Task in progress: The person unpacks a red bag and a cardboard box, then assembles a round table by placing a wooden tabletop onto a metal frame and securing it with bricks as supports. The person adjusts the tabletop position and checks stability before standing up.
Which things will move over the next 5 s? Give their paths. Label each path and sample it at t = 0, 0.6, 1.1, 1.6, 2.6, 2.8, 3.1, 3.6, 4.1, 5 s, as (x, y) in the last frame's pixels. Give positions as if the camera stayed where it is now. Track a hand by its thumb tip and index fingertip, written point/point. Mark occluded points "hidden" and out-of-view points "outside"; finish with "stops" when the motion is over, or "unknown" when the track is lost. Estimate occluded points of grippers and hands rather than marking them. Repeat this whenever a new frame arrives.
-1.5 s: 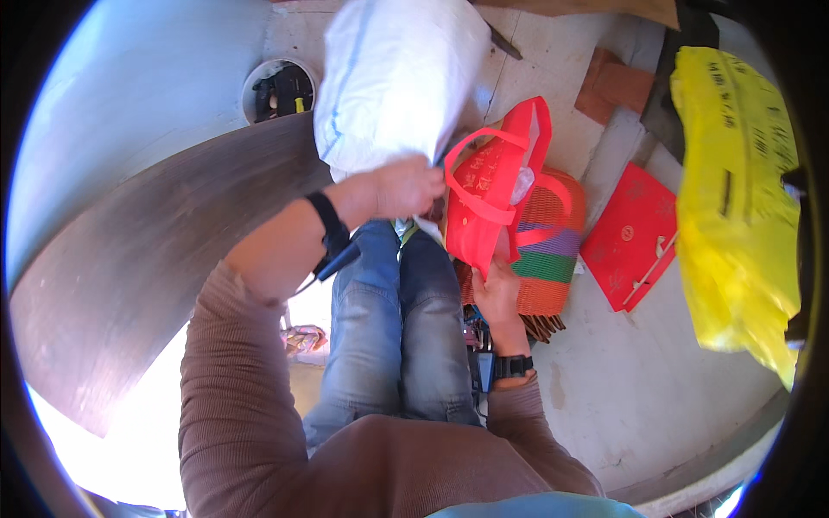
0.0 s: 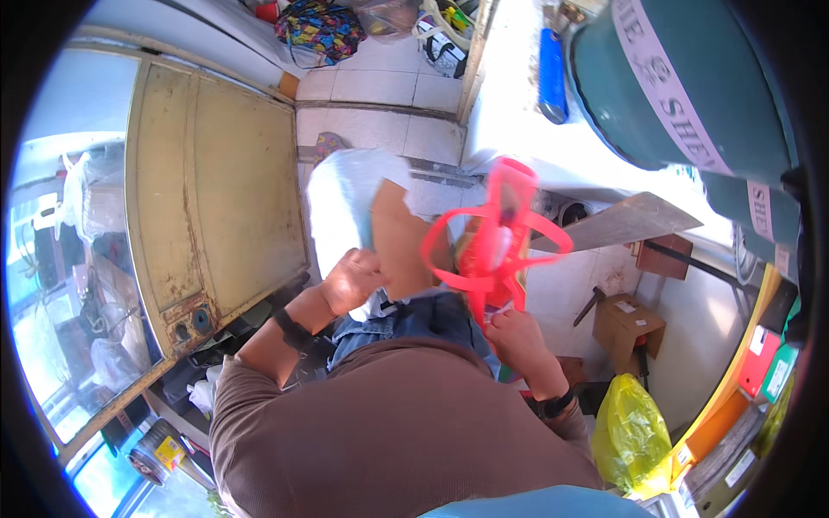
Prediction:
red tote bag: (500, 246) (383, 126) (399, 9) outside hidden hidden hidden hidden hidden hidden
white plastic sack with cardboard scrap: (360, 218) (281, 162) (290, 47) outside (417, 4) (417, 4) (417, 4) hidden hidden hidden
left hand: (374, 287)/(388, 282) (307, 207)/(317, 199) (315, 62)/(324, 58) outside (358, 158)/(369, 150) (432, 183)/(446, 180) (509, 227)/(521, 228) (522, 225)/(531, 224) (543, 244)/(548, 241) (544, 325)/(548, 313)
right hand: (498, 336)/(494, 334) (410, 171)/(410, 171) (432, 25)/(425, 17) outside (422, 341)/(420, 343) (385, 359)/(383, 357) (369, 343)/(368, 340) (389, 348)/(388, 344) (533, 369)/(534, 366) (631, 332)/(622, 330)

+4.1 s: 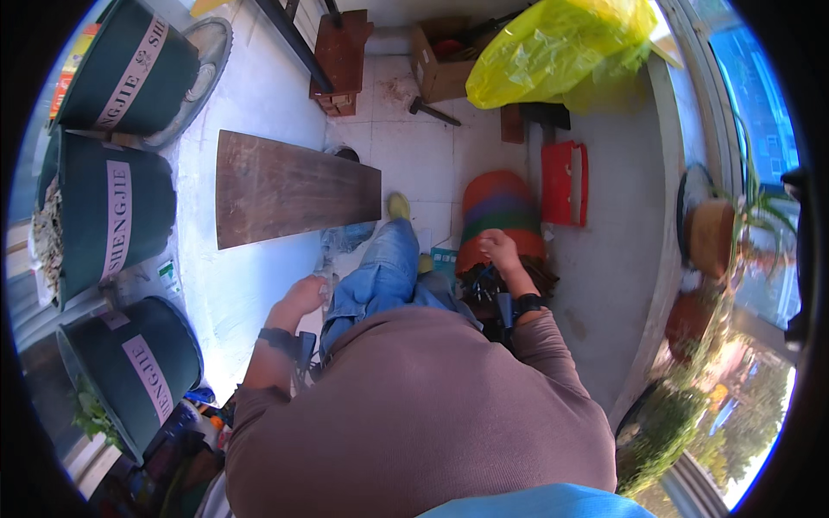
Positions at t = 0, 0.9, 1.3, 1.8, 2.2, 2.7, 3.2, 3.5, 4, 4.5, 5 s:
open cardboard box with tripod and gloves: (447, 58) (447, 58) (439, 60) (440, 62) (435, 71) (434, 116) (444, 128) (438, 131) (414, 133) (404, 188) (409, 253)
left hand: (326, 296)/(325, 285) (428, 237)/(420, 224) (452, 229)/(441, 216) (447, 228)/(440, 217) (445, 226)/(438, 215) (440, 111)/(416, 109) (424, 140)/(420, 149) (405, 157)/(403, 166) (379, 163)/(376, 174) (395, 244)/(397, 256) (421, 316)/(425, 324)
right hand: (482, 240)/(480, 236) (441, 78)/(442, 90) (462, 60)/(466, 72) (470, 73)/(466, 74) (471, 80)/(471, 81) (467, 158)/(468, 158) (504, 114)/(510, 111) (481, 123)/(485, 117) (469, 121)/(470, 118) (465, 146)/(465, 142) (436, 181)/(434, 175)

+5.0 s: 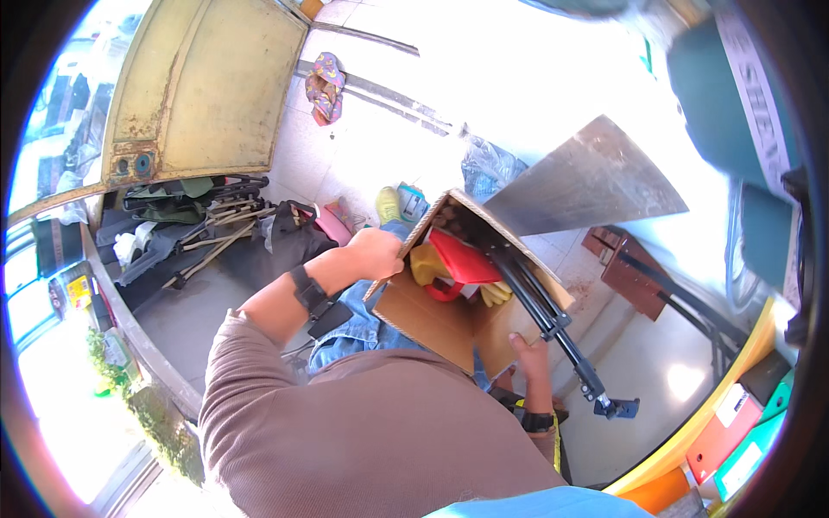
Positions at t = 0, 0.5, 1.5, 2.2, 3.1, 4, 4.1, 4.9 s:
open cardboard box with tripod and gloves: (464, 278) (313, 178) (268, 20) outside outside stops
left hand: (396, 265)/(381, 261) (269, 216)/(265, 222) (233, 82)/(228, 96) (286, 22)/(281, 31) (292, 32)/(297, 30) (227, 43)/(232, 44) (231, 39)/(236, 40) (361, 20)/(372, 24)
right hand: (514, 334)/(516, 329) (393, 218)/(423, 233) (329, 4)/(343, 7) outside (350, 5)/(356, 2) (336, 84)/(343, 82) (340, 126)/(348, 125) (277, 185)/(276, 186)

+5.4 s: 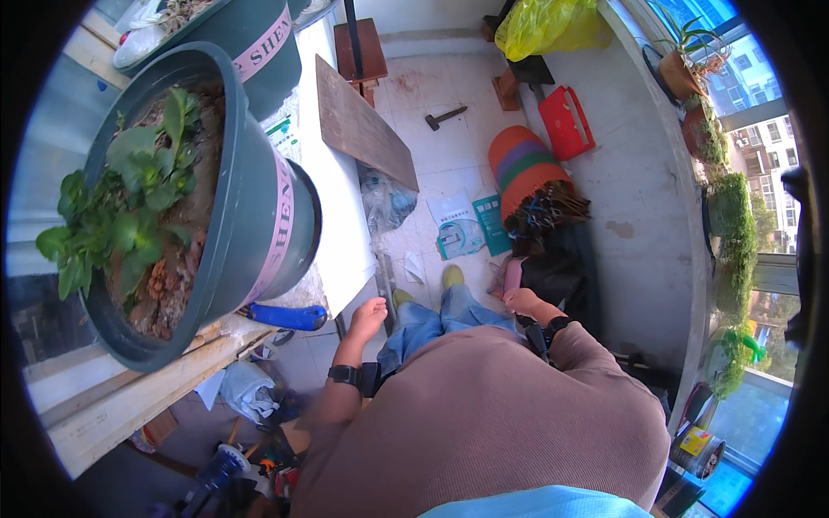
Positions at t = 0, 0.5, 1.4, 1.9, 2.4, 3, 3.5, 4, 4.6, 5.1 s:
dark brown wooden board: (363, 127) (363, 127) (366, 135) (361, 113) (374, 96) (399, 86) (389, 87) (402, 104) (402, 144) (444, 150)
left hand: (384, 310)/(383, 301) (395, 275)/(389, 269) (383, 151)/(372, 156) (384, 118)/(380, 127) (382, 95)/(377, 93) (418, 77)/(410, 75) (418, 72)/(407, 74) (436, 79)/(429, 79) (433, 88)/(433, 88) (453, 93)/(455, 94)
right hand: (507, 303)/(505, 304) (520, 250)/(521, 254) (556, 219)/(555, 222) (516, 174)/(513, 176) (575, 39)/(576, 31) (604, 9)/outside (605, 10)/outside (548, 96)/(540, 87) (481, 88)/(475, 102) (479, 78)/(477, 82)

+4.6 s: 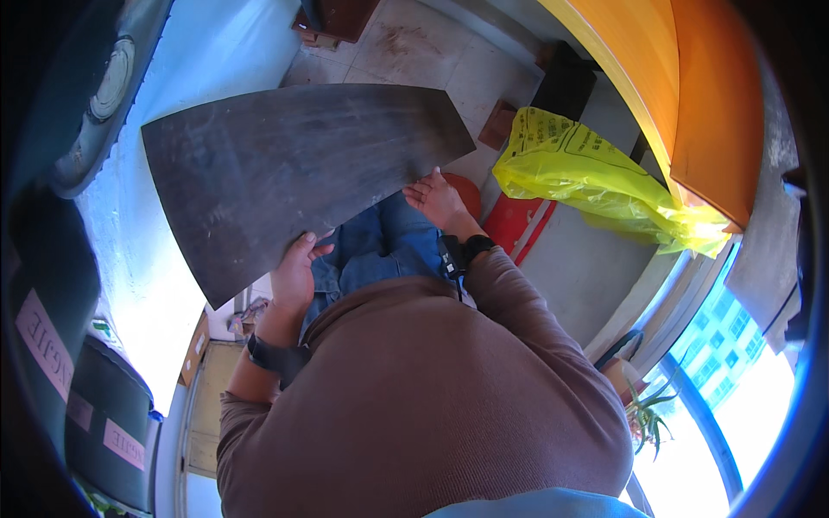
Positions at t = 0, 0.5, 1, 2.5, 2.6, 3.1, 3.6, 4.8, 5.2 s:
dark brown wooden board: (301, 166) (361, 178) (379, 142) (389, 75) (391, 76) (387, 77) (387, 77) (369, 37) (373, 43)
left hand: (308, 235)/(315, 222) (349, 224)/(358, 213) (347, 169)/(358, 164) (344, 68)/(348, 63) (339, 75)/(343, 69) (366, 103)/(370, 103) (441, 56)/(444, 54) (418, 84)/(434, 75) (419, 85)/(436, 83)
right hand: (434, 170)/(414, 178) (457, 137)/(451, 137) (458, 106)/(453, 106) (439, 74)/(433, 72) (437, 77)/(432, 76) (429, 88)/(423, 97) (459, 103)/(456, 103) (468, 109)/(466, 108) (457, 106)/(454, 104)

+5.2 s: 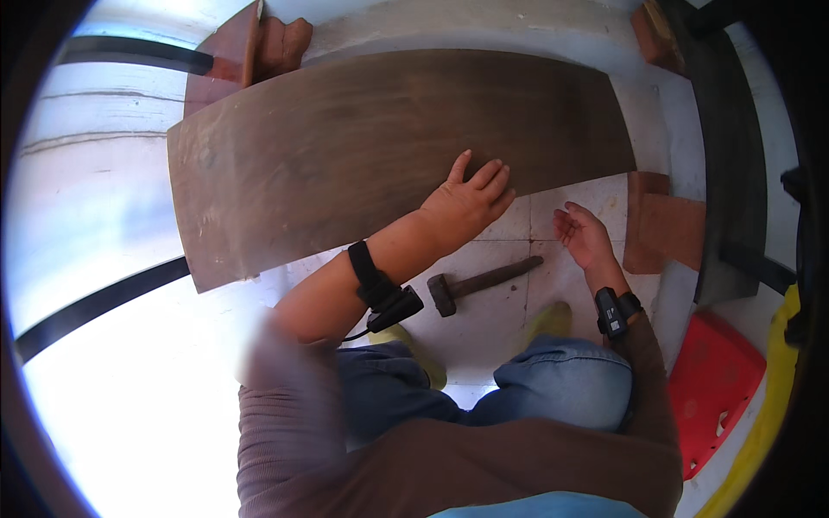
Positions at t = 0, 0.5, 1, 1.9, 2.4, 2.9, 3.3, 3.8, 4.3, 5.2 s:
dark brown wooden board: (389, 149) (413, 161) (411, 152) (427, 145) stops
bundle of thin wood shims: (661, 26) (661, 26) (661, 26) (661, 26) (661, 26) (644, 20) (640, 15) (641, 22) (604, 23) (618, 172)
black metal frame with dark base: (729, 155) (729, 155) (729, 155) (737, 154) (733, 148) (730, 146) (732, 142) (729, 134) (727, 142) (727, 116)
left hand: (478, 213)/(510, 192) (484, 231)/(515, 213) (465, 218)/(500, 201) (605, 152)/(608, 142) (646, 113)/(637, 98) (668, 69)/(656, 51) (662, 65)/(657, 50) (656, 63)/(657, 58) (581, 48)/(585, 51) (605, 195)/(603, 189)
right hand: (572, 208)/(567, 205) (577, 189)/(569, 176) (634, 176)/(631, 174) (716, 123)/(702, 108) (713, 124)/(702, 102) (701, 125)/(682, 103) (698, 128)/(685, 111) (698, 126)/(688, 111) (703, 126)/(684, 104) (730, 151)/(713, 127)

